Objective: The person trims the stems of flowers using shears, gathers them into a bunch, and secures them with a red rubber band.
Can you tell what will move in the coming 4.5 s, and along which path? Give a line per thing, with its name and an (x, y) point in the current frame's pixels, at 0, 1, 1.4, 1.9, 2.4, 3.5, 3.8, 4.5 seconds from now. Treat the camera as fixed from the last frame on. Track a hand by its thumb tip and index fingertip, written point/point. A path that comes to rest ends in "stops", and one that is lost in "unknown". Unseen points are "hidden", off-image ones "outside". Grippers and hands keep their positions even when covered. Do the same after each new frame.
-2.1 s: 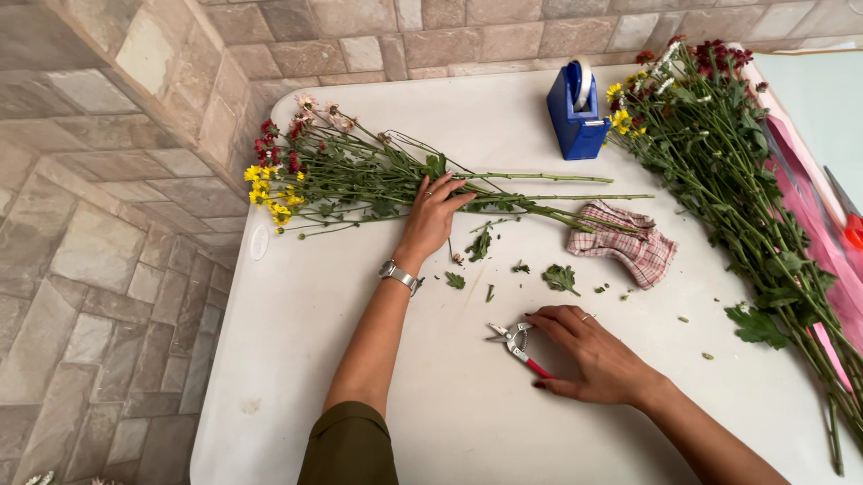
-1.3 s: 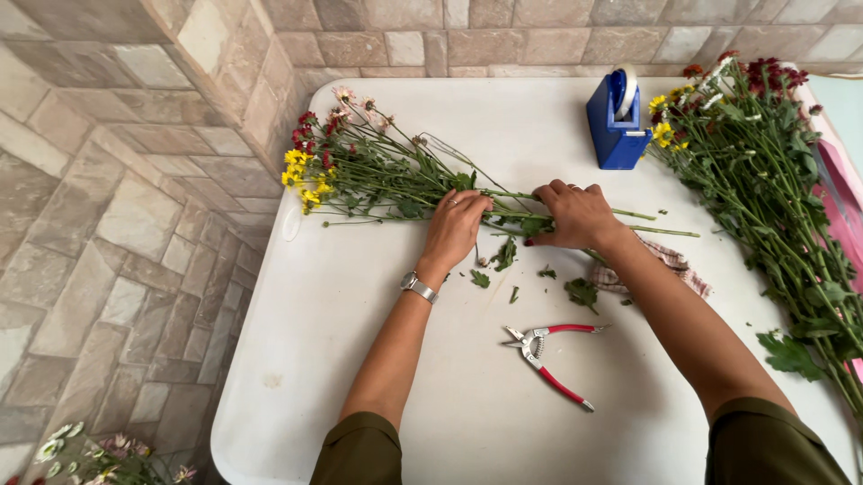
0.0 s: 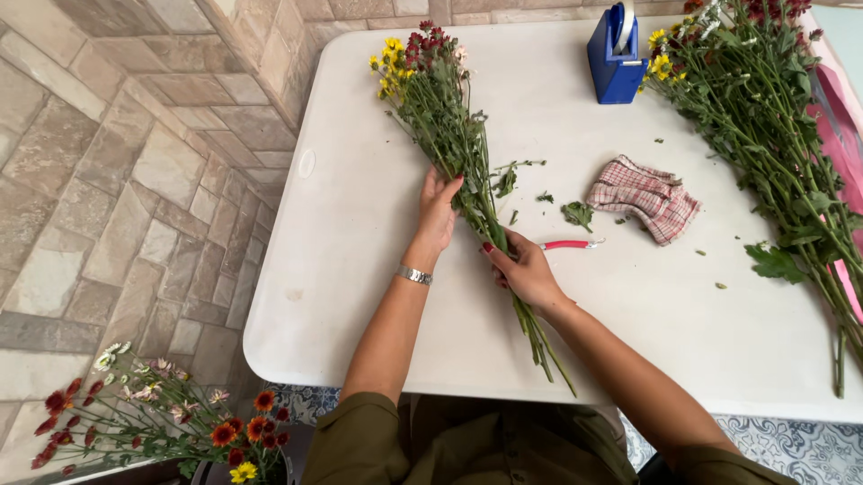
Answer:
bunch of mixed flowers: (458, 168) (437, 210) (449, 204) (450, 206) (446, 204) (439, 206) (431, 211) (442, 202)
left hand: (469, 169)/(438, 158) (509, 273)/(522, 218) (517, 262)/(530, 240) (516, 260)/(531, 239) (546, 280)/(547, 257) (553, 284)/(554, 269) (545, 262)/(550, 274) (501, 263)/(462, 243)
right hand: (490, 250)/(494, 232) (547, 291)/(539, 247) (654, 299)/(648, 278) (717, 314)/(654, 300) (650, 338)/(653, 326) (616, 329)/(620, 309) (599, 324)/(602, 296) (586, 300)/(591, 285)

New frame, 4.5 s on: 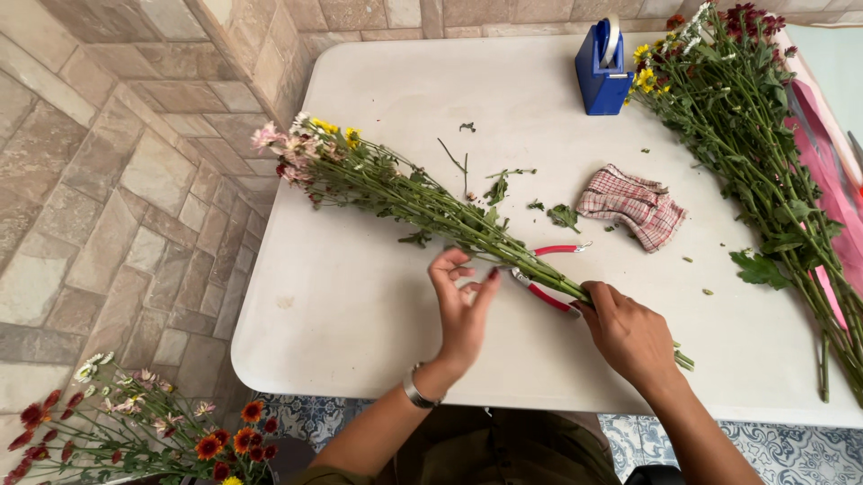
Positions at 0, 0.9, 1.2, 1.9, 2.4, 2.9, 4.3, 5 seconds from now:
bunch of mixed flowers: (438, 212) (442, 199) (449, 208) (470, 187) (456, 181) (475, 173) stops
orange-red flower stem: (239, 441) (239, 441) (239, 441) (239, 441) (239, 441) (239, 441) (197, 420) (225, 395)
left hand: (498, 273)/(459, 253) (505, 213)/(505, 210) (504, 228)/(482, 230) (458, 282)/(458, 264) (415, 302)/(415, 310) (148, 443)/(143, 431) outside (128, 480)/outside
right hand: (583, 310)/(588, 294) (584, 307)/(600, 297) (586, 299)/(601, 293) (597, 254)/(602, 229) (591, 222)/(590, 200) (476, 283)/(467, 271) (202, 427)/(199, 413) (231, 393)/(243, 388)

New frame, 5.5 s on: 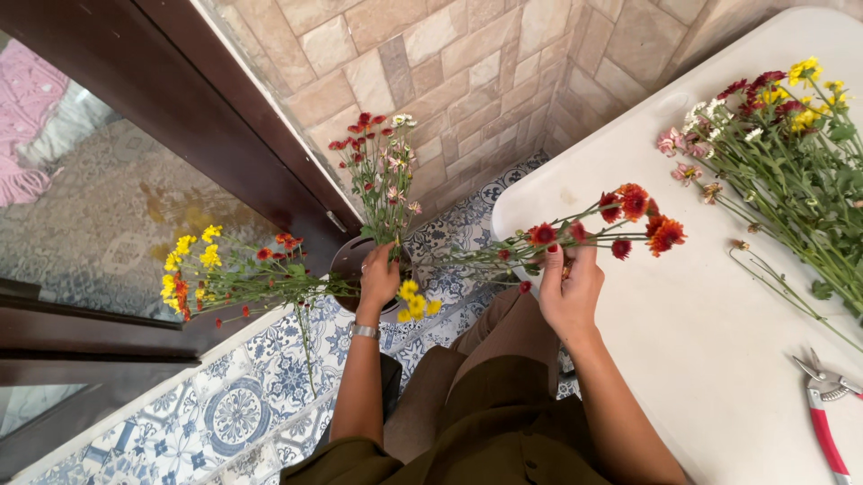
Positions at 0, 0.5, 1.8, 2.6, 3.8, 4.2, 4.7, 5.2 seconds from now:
red-handled pruning shears: (825, 391) (825, 391) (825, 391) (838, 401) outside outside outside outside
orange-red flower stem: (546, 244) (643, 199) (851, 276) (834, 274) (839, 289) (831, 288) (838, 290) (850, 287)
left hand: (394, 261)/(393, 241) (515, 227)/(536, 193) (859, 340)/(815, 301) outside outside outside outside outside
right hand: (554, 244)/(555, 245) (639, 202)/(659, 175) outside (853, 459)/outside outside outside outside outside

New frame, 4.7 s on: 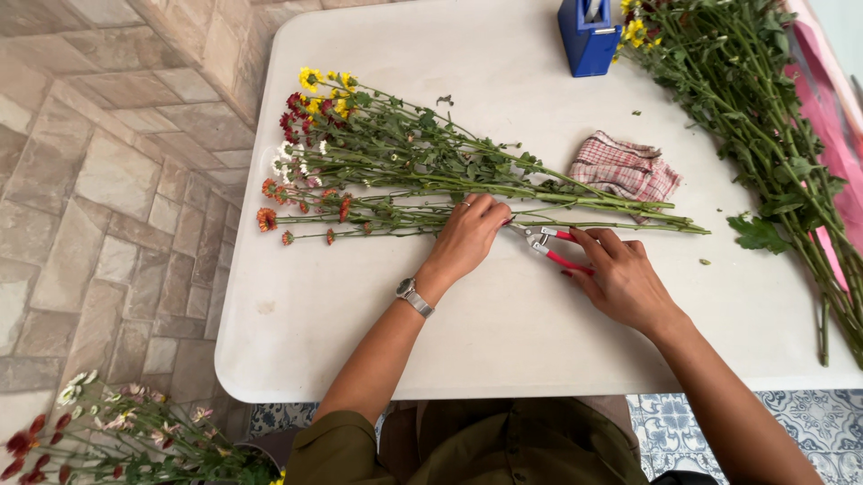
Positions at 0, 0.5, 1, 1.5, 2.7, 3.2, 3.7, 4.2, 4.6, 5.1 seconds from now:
red-handled pruning shears: (542, 240) (628, 249) (688, 271) (705, 261) (584, 301) (518, 297) stops
orange-red flower stem: (429, 218) (424, 218) (414, 222) (421, 217) (422, 223) (433, 225) (408, 204) hidden hidden hidden
left hand: (501, 219)/(504, 222) (527, 235)/(531, 216) (612, 233)/(616, 223) (630, 217)/(625, 217) (576, 233)/(602, 212) (419, 235)/(429, 219) (425, 201)/(431, 203) (415, 178)/(419, 188) (453, 220)/(453, 164) (525, 212)/(527, 205)
right hand: (575, 273)/(573, 230) (630, 303)/(665, 240) (688, 299)/(682, 265) (695, 280)/(693, 259) (607, 351)/(613, 283) (541, 348)/(537, 275) (574, 229)/(584, 192) (570, 225)/(586, 203) (558, 247)/(562, 219) (612, 239)/(600, 252)

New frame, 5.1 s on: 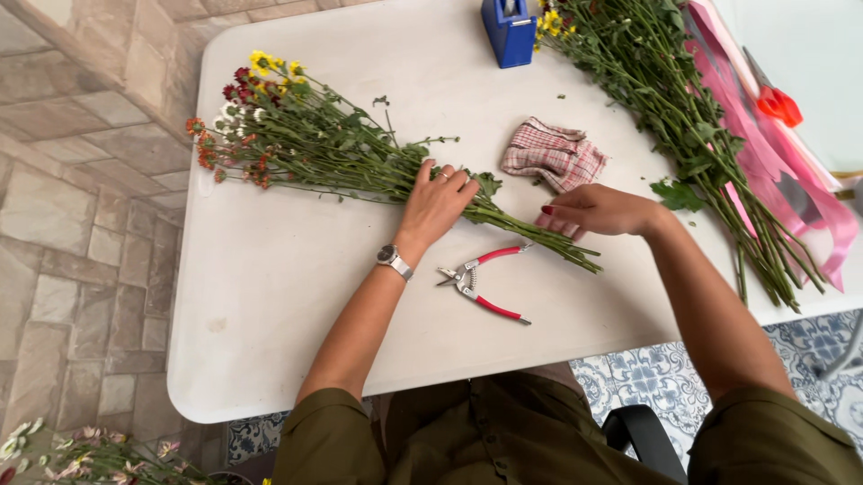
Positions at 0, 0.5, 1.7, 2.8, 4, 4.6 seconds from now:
bunch of mixed flowers: (378, 164) (378, 160) (378, 162) (376, 159) (400, 163) (404, 163)
left hand: (469, 197)/(469, 189) (474, 199)/(468, 184) (477, 194)/(472, 186) (492, 191)/(473, 192) (539, 247)/(540, 236) (535, 255)/(535, 240)
right hand: (547, 211)/(540, 226) (606, 201)/(546, 218) (598, 220)/(573, 234) (568, 238)/(546, 240) (558, 264)/(547, 248) (561, 263)/(558, 257)

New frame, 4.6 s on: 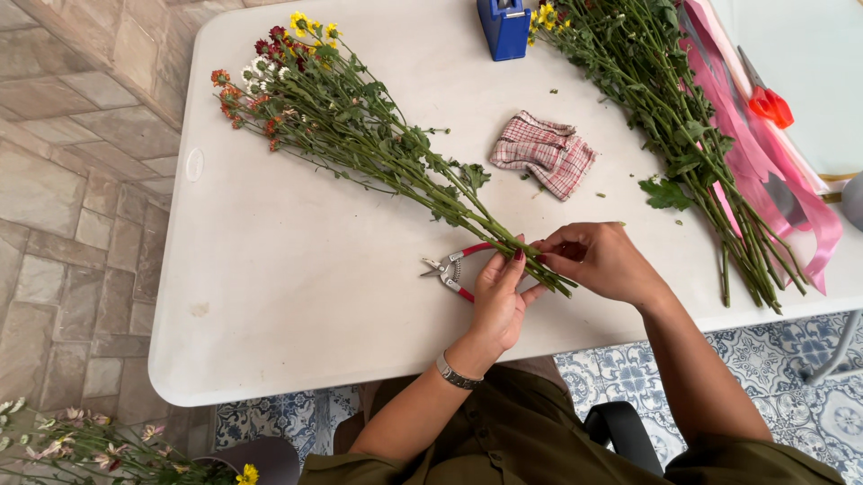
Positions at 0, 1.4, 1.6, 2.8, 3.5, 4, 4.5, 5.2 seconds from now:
left hand: (521, 252)/(522, 237) (531, 255)/(529, 230) (526, 256)/(525, 233) (517, 246)/(529, 243) (521, 263)/(525, 270) stops
right hand: (546, 261)/(542, 255) (558, 263)/(555, 251) (568, 301)/(552, 256) (538, 291)/(538, 269) outside (511, 3)/(511, 12) outside/(516, 1) (538, 47)/(540, 54)

